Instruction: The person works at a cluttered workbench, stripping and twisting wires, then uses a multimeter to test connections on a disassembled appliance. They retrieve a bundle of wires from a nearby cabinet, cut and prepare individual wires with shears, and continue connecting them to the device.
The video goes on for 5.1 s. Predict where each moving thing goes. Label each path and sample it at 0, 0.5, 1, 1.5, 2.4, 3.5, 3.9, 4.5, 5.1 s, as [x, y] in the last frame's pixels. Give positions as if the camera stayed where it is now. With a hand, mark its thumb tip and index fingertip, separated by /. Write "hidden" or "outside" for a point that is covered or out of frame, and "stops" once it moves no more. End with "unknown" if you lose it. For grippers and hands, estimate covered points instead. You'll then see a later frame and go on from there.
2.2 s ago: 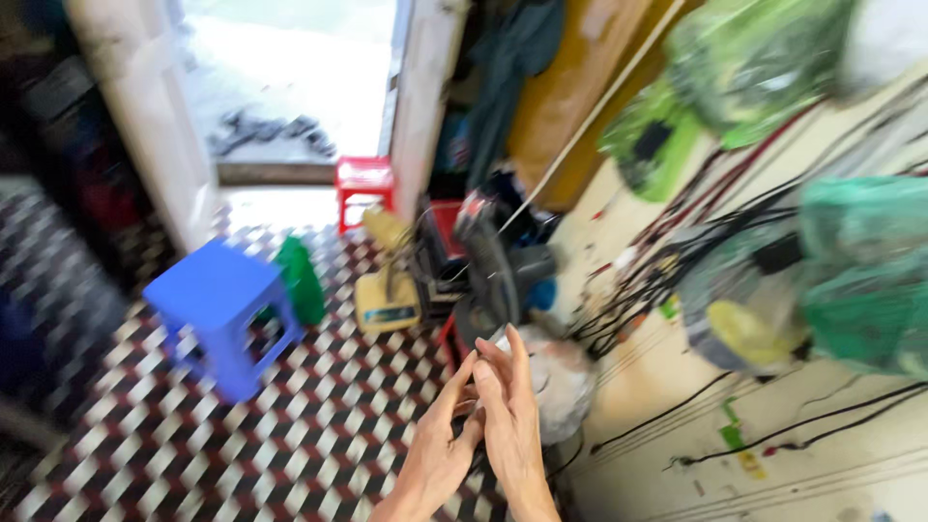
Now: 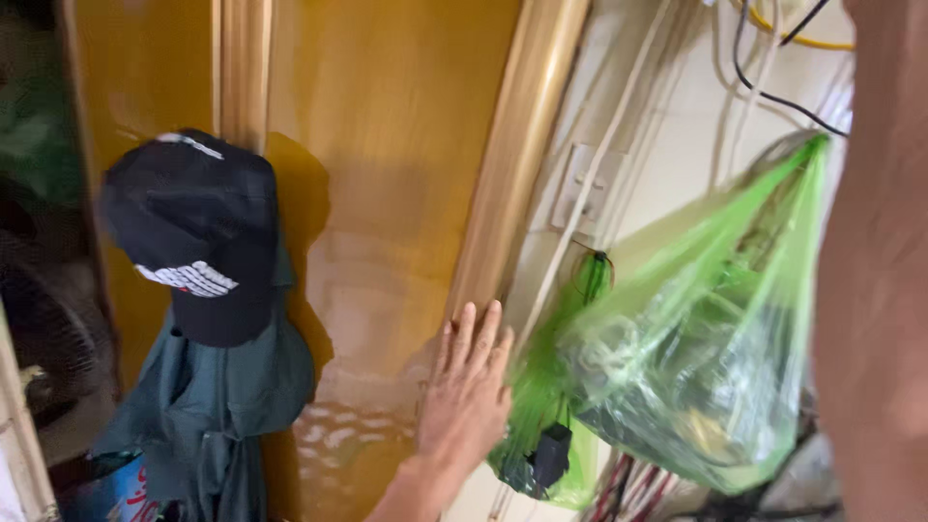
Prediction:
bundle of colored heat-shrink tubing: hidden [793, 44] [760, 304] outside hidden hidden hidden hidden hidden
left hand: [508, 385]/[503, 324] [525, 373]/[511, 320] [506, 369]/[501, 314] outside/[543, 443] unknown

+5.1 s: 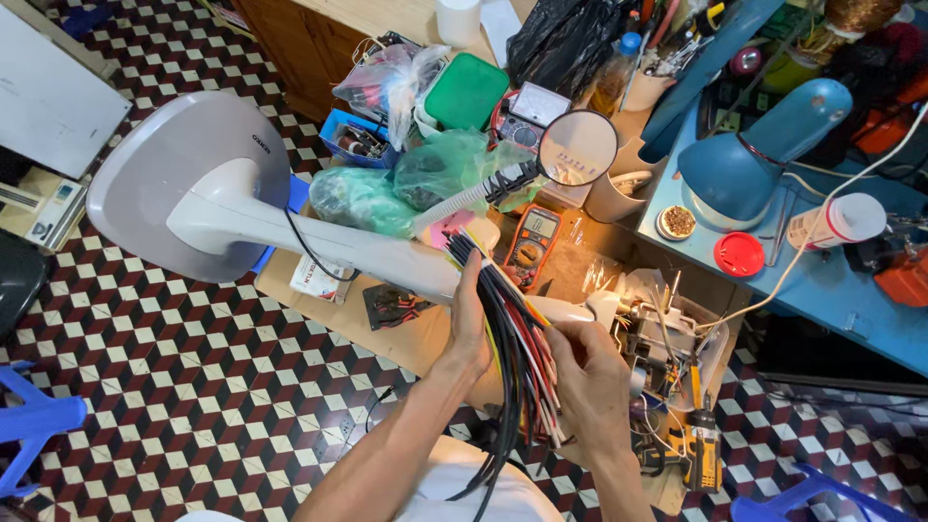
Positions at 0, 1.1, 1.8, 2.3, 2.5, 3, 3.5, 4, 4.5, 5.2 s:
bundle of colored heat-shrink tubing: [510, 334] [556, 336] [528, 281] [527, 252] [538, 247] stops
single black heat-shrink tube: hidden [589, 367] [631, 387] [700, 463] [655, 464] [552, 460] [452, 361] [458, 357] [465, 350] [494, 353]
left hand: [474, 251]/[510, 269] [600, 238]/[602, 257] [538, 179]/[538, 200] [507, 202]/[505, 210] [533, 302]/[534, 285] [536, 452]/[542, 444] [458, 361]/[458, 364] [459, 355]/[462, 359] [464, 351]/[466, 353] [516, 335]/[518, 339]
right hand: [552, 331]/[558, 328] [591, 404]/[589, 410] [651, 450]/[645, 443] [714, 507]/[705, 492] [671, 490]/[666, 479] [577, 481]/[568, 475] [519, 423]/[520, 425] [507, 442]/[515, 419] [500, 403]/[515, 387] [607, 461]/[594, 470]

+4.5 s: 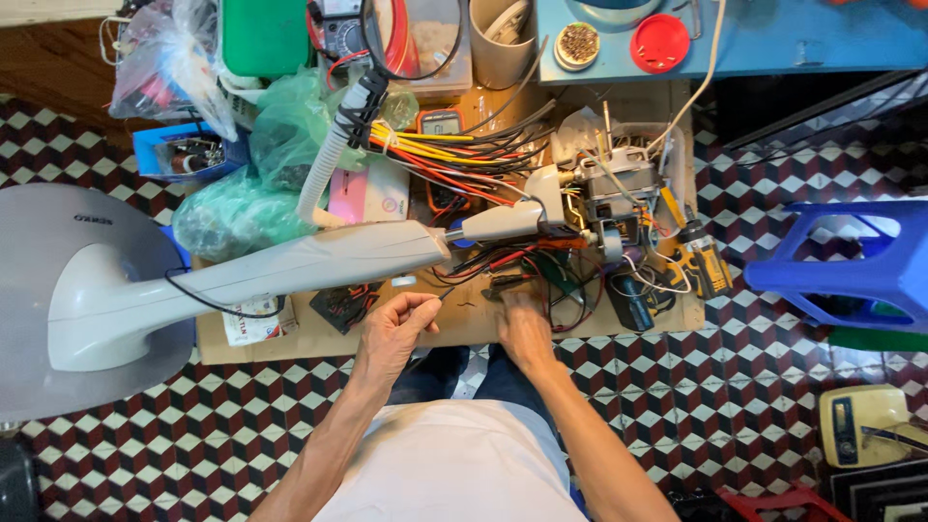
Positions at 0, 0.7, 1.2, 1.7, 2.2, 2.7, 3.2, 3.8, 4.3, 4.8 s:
single black heat-shrink tube: [435, 302] [464, 288] [454, 243] [400, 200] [367, 217] [317, 179] [464, 228] [475, 245] [578, 99] [573, 105]
red and black handled scissors: hidden hidden hidden outside outside outside [540, 234] [499, 322] [677, 172] [645, 140]
left hand: [435, 304]/[439, 303] [475, 259]/[481, 260] [457, 232]/[464, 234] [398, 205]/[406, 203] [366, 225]/[369, 230] [313, 178]/[332, 180] [470, 214]/[478, 218] [474, 232]/[482, 243] [589, 93]/[595, 97] [594, 95]/[591, 115]
right hand: [502, 318]/[508, 296] [621, 315]/[613, 327] [748, 128]/[705, 146] outside outside outside [569, 297]/[555, 242] [520, 373]/[497, 336] [652, 200]/[675, 218] [622, 169]/[650, 180]

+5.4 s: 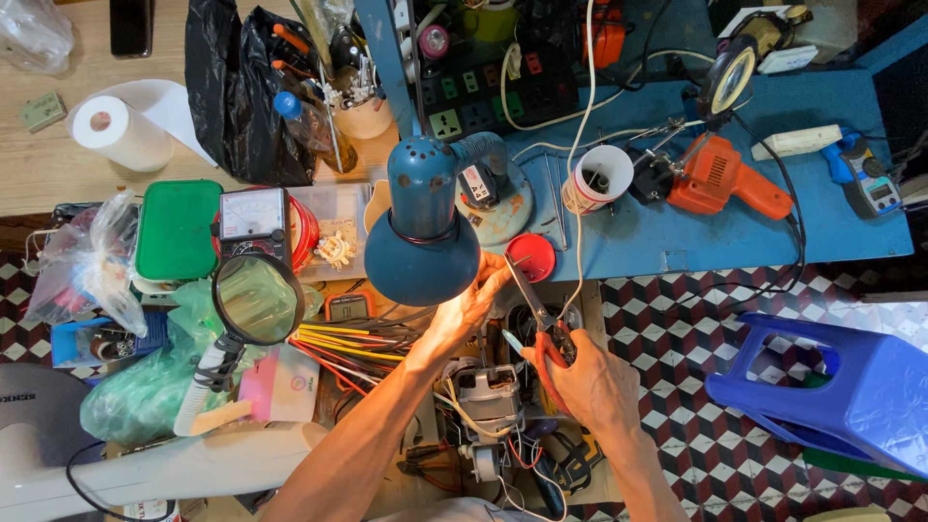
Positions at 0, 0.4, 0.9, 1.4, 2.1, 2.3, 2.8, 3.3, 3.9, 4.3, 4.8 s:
single black heat-shrink tube: [497, 270] [509, 261] [513, 248] [495, 258] [498, 270] [499, 270] [499, 271] [510, 259] [518, 252] [495, 266] [481, 285]
red and black handled scissors: [545, 329] [543, 328] [541, 329] [556, 344] [544, 336] [545, 337] [549, 330] [542, 330] [552, 335] [568, 369] [546, 371]
left hand: [506, 272]/[505, 268] [523, 271]/[514, 255] [528, 251]/[523, 243] [498, 266]/[503, 252] [507, 273]/[511, 271] [508, 275]/[510, 275] [510, 277]/[511, 276] [523, 271]/[509, 249] [530, 250]/[525, 254] [499, 277]/[502, 257] [493, 245]/[505, 276]
right hand: [525, 350]/[568, 356] [533, 343]/[565, 348] [532, 334]/[555, 355] [537, 358]/[565, 382] [529, 356]/[562, 366] [530, 356]/[563, 357] [532, 358]/[576, 356] [532, 345]/[565, 351] [534, 352]/[574, 368] [549, 395]/[578, 402] [531, 397]/[566, 395]

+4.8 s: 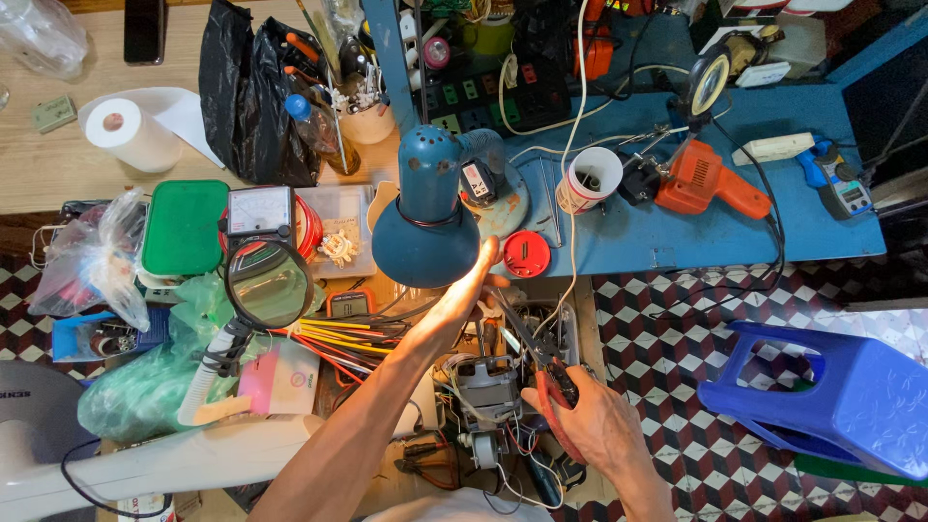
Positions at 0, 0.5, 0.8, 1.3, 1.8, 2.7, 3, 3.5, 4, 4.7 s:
single black heat-shrink tube: [478, 286] [480, 287] [485, 286] [497, 274] [498, 274] [513, 257] [513, 255] [488, 284] [488, 292] [500, 278]
red and black handled scissors: [542, 367] [536, 360] [541, 360] [546, 341] [549, 339] [552, 328] [557, 342] [566, 364] [554, 367] [558, 351]
left hand: [490, 246]/[501, 278] [492, 250]/[508, 261] [479, 239]/[508, 250] [504, 282]/[508, 282] [508, 280]/[512, 279] [531, 258]/[527, 249] [533, 254]/[525, 249] [491, 288]/[492, 244] [507, 304]/[489, 220] [507, 282]/[509, 287]
right hand: [527, 393]/[561, 392] [522, 392]/[561, 394] [526, 390]/[563, 387] [529, 371]/[565, 380] [533, 369]/[568, 371] [534, 349]/[571, 366] [540, 366]/[579, 381] [548, 387]/[580, 401] [536, 393]/[568, 399] [540, 373]/[571, 385]

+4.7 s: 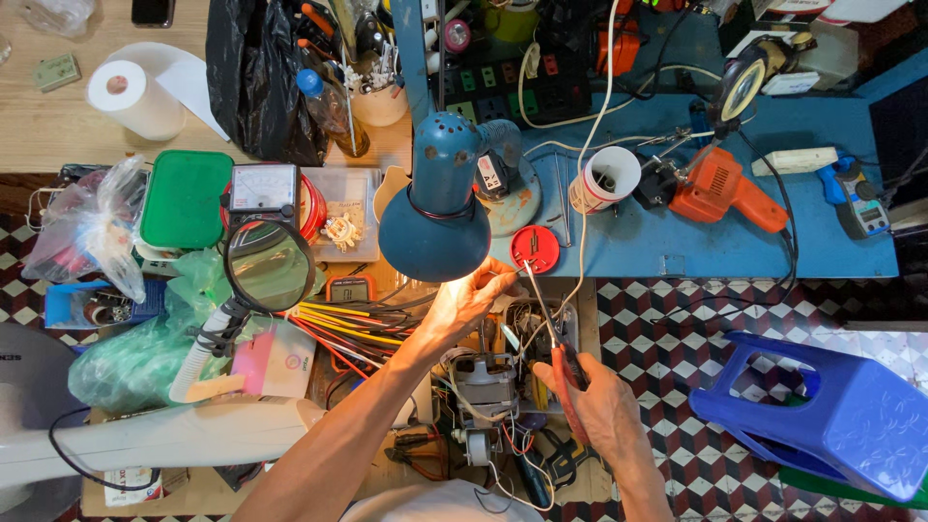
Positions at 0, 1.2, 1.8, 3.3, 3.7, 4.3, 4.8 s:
single black heat-shrink tube: [505, 273] [494, 265] [515, 249] [505, 266] [505, 267] [506, 264] [524, 251]
red and black handled scissors: [558, 351] [543, 321] [549, 336] [557, 351] [551, 334] stops
left hand: [511, 277]/[513, 283] [509, 264]/[495, 246] [534, 250]/[525, 250] [516, 280]/[513, 256] [515, 273]/[516, 276] [517, 269]/[513, 261] [537, 250]/[532, 253]
right hand: [538, 371]/[569, 386] [525, 346]/[568, 360] [533, 355]/[568, 373] [538, 372]/[570, 389] [534, 363]/[570, 368] [543, 359]/[572, 367] [543, 343]/[567, 360]

